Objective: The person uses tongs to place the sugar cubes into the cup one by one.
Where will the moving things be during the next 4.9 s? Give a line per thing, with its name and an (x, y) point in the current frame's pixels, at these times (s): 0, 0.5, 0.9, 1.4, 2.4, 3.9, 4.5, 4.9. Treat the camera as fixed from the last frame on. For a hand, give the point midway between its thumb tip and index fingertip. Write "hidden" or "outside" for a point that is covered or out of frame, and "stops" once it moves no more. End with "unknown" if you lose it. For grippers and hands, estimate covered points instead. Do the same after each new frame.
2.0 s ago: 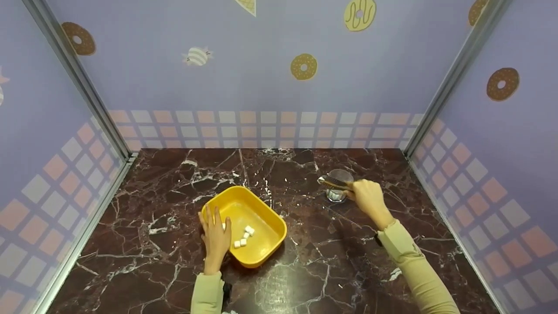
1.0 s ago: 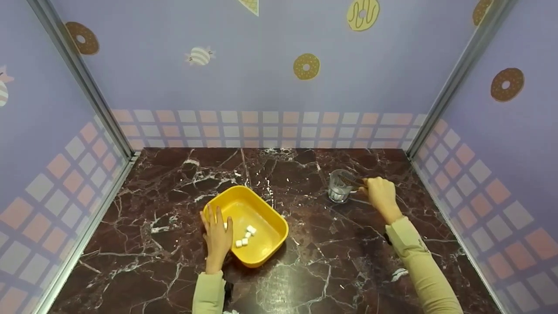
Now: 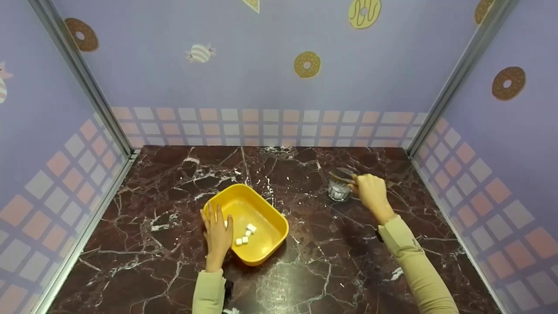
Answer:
metal tongs: (346, 178) (326, 180) (306, 185) (283, 198) (267, 225) (267, 229) (274, 216) (286, 206)
white sugar cube: (254, 229) (254, 229) (254, 229) (254, 229) hidden (253, 229) (256, 214) (267, 201)
right hand: (349, 181) (330, 180) (311, 184) (289, 198) (275, 224) (276, 226) (280, 217) (289, 206)

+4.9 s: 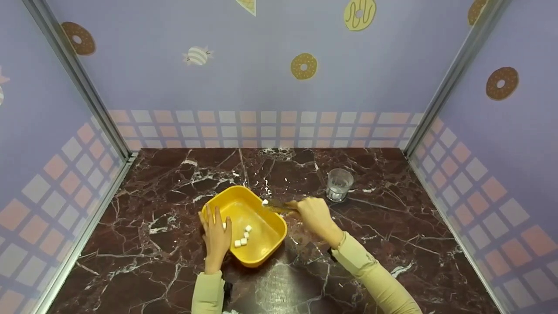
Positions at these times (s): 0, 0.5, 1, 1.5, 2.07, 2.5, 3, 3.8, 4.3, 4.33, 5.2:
metal tongs: (284, 207) (309, 194) (337, 184) (357, 180) (358, 182) (356, 181) (346, 179) (305, 186) (288, 194) (287, 195) (263, 222)
white sugar cube: (265, 202) (292, 187) (321, 178) (340, 173) hidden hidden hidden hidden hidden hidden hidden
right hand: (287, 207) (316, 194) (343, 187) (359, 182) (361, 183) (359, 182) (347, 183) (310, 187) (293, 195) (292, 196) (267, 221)

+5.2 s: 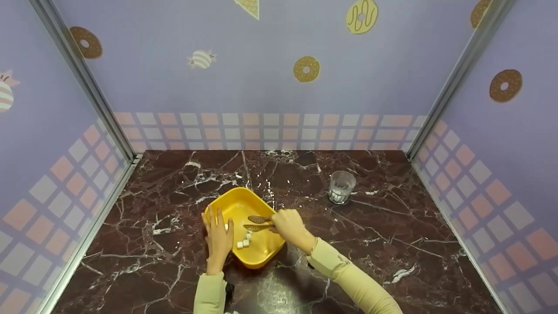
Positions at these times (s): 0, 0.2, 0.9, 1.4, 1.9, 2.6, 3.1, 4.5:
metal tongs: (265, 223) (264, 226) (262, 229) (262, 229) (265, 222) (289, 198) (322, 188) (355, 184)
white sugar cube: hidden hidden (251, 229) (250, 229) (251, 221) (274, 195) (307, 183) hidden
right hand: (270, 223) (269, 225) (269, 224) (269, 224) (272, 221) (295, 199) (326, 190) (358, 186)

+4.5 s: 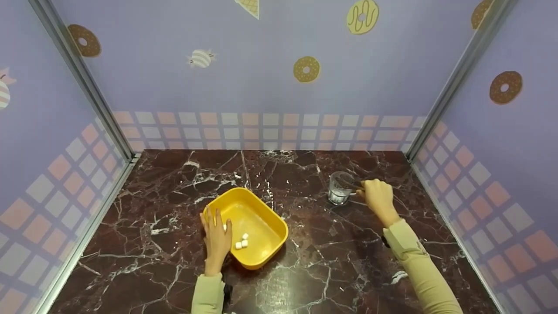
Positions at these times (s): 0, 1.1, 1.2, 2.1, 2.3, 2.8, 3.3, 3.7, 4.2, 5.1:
metal tongs: (354, 185) (322, 187) (317, 189) (283, 203) (276, 210) (263, 228) (259, 239) (257, 240) (258, 240) (262, 234)
right hand: (358, 187) (326, 190) (322, 191) (291, 206) (281, 212) (268, 227) (266, 238) (267, 238) (267, 237) (270, 234)

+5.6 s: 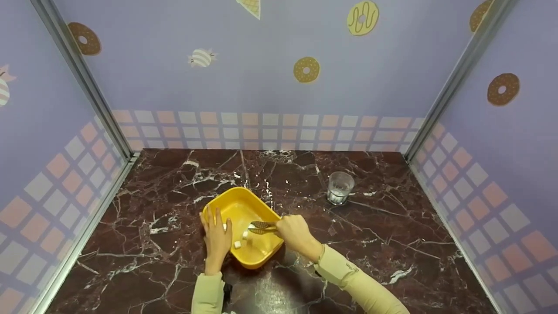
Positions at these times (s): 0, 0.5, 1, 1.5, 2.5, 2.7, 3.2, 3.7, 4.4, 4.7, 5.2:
metal tongs: (268, 227) (281, 215) (307, 202) (335, 190) (356, 184) (356, 183) (355, 184) (346, 180) (310, 184) (292, 191) (268, 204)
white sugar cube: (251, 226) (264, 213) (291, 196) (319, 184) hidden hidden hidden hidden hidden hidden hidden
right hand: (276, 227) (288, 216) (314, 202) (340, 194) (359, 185) (359, 185) (357, 185) (347, 184) (316, 186) (298, 192) (275, 206)

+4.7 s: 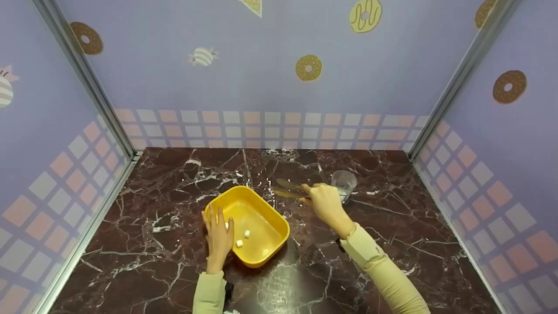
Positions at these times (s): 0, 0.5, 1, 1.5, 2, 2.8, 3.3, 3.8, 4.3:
metal tongs: (294, 190) (270, 204) (262, 221) (259, 231) (259, 230) (266, 221) (284, 206) (319, 188) (352, 180)
white sugar cube: (247, 233) (247, 233) (247, 233) (247, 233) (247, 232) (252, 220) (268, 204) (303, 183) (338, 173)
right hand: (300, 191) (277, 205) (268, 220) (265, 228) (267, 226) (275, 220) (289, 206) (324, 189) (354, 182)

